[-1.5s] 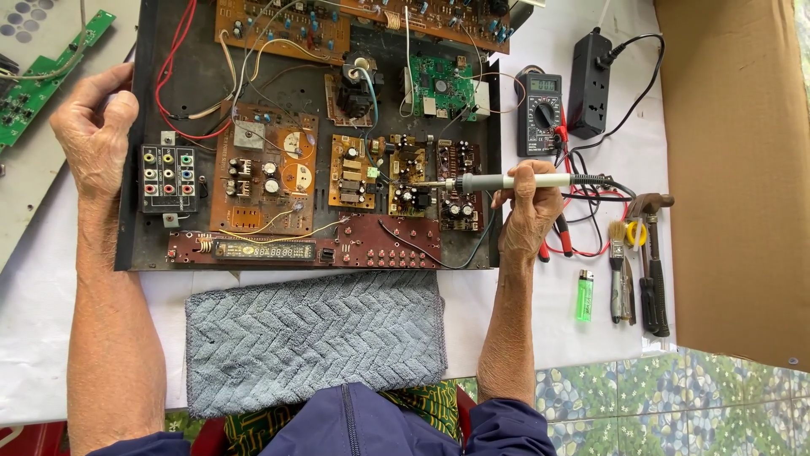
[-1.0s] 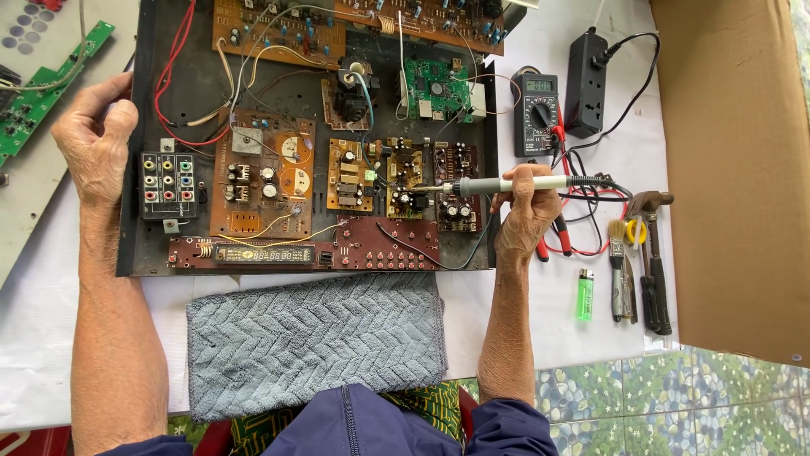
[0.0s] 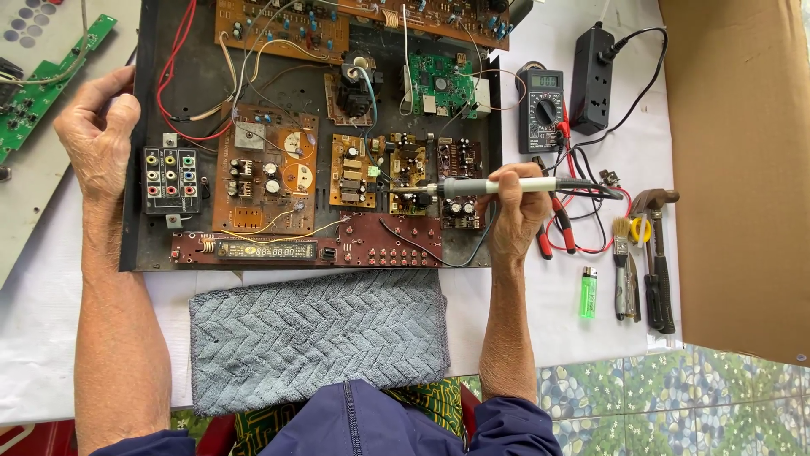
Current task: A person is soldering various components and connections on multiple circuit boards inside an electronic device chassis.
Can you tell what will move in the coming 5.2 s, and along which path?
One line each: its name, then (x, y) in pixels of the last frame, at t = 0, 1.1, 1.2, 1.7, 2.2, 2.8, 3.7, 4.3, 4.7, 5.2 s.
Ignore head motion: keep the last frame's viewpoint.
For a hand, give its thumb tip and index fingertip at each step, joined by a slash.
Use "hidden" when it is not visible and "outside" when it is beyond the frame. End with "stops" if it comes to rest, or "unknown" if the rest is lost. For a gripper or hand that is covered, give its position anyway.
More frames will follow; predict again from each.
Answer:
white and grey soldering iron: (485, 186) (472, 186) (472, 185) (471, 188) (465, 187) (462, 187) (463, 190) (458, 194) stops
right hand: (511, 173)/(495, 180) (490, 174)/(477, 182) (489, 174)/(477, 182) (489, 175)/(477, 181) (483, 176)/(471, 183) (483, 176)/(470, 183) (482, 177)/(470, 185) (475, 180)/(465, 189) stops

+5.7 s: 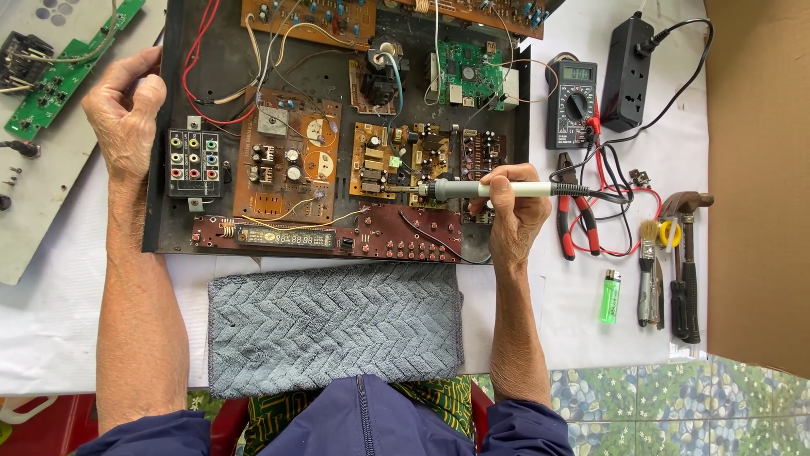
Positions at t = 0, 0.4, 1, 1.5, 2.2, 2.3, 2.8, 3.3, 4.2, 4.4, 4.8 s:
white and grey soldering iron: (480, 189) (481, 191) (492, 198) (477, 203) (474, 207) (472, 207) (470, 212) (465, 225) (474, 208) stops
left hand: (156, 84)/(161, 50) (156, 83)/(162, 51) (155, 84)/(163, 52) (156, 84)/(163, 51) (157, 82)/(166, 49) (156, 83)/(167, 50) (155, 84)/(170, 58) (154, 84)/(170, 63) (154, 83)/(168, 76) (155, 83)/(160, 89) (153, 83)/(161, 88)
right hand: (500, 175)/(488, 184) (501, 176)/(490, 185) (516, 178)/(499, 193) (496, 181)/(481, 196) (494, 187)/(482, 200) (493, 188)/(481, 200) (491, 193)/(482, 203) (481, 214)/(480, 216) (497, 187)/(482, 202) (497, 191)/(483, 205) (492, 192)/(479, 205)

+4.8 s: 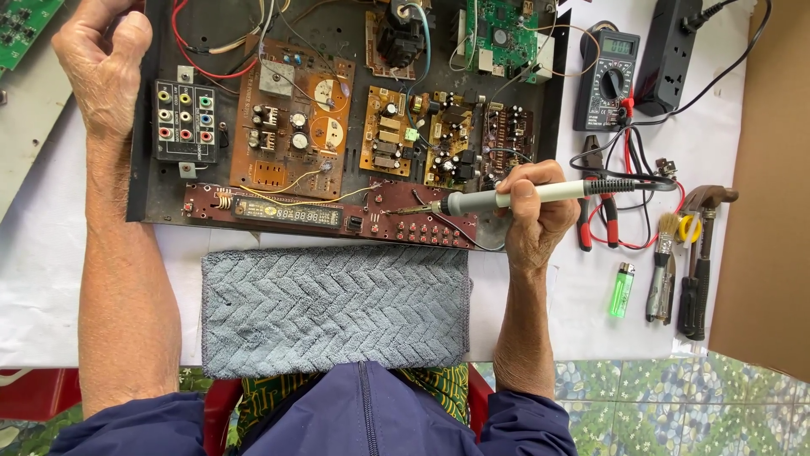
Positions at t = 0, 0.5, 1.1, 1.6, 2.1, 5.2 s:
white and grey soldering iron: (496, 199) (500, 190) (478, 195) (476, 198) (494, 192) (686, 76)
left hand: (137, 23)/(146, 30) (139, 23)/(155, 15) (138, 24)/(150, 27) (139, 25)/(148, 28) (139, 24)/(145, 32) unknown
right hand: (524, 179)/(506, 191) (526, 177)/(511, 180) (501, 184)/(490, 184) (496, 190)/(490, 189) (527, 182)/(512, 182) (718, 274)/(713, 278)

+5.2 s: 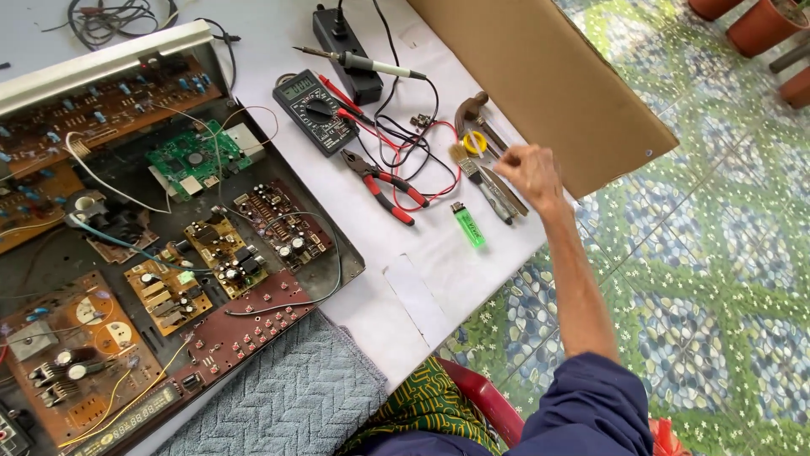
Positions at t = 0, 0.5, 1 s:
right hand: (497, 162)/(500, 165) (491, 210)/(497, 198) (508, 181)/(506, 174)

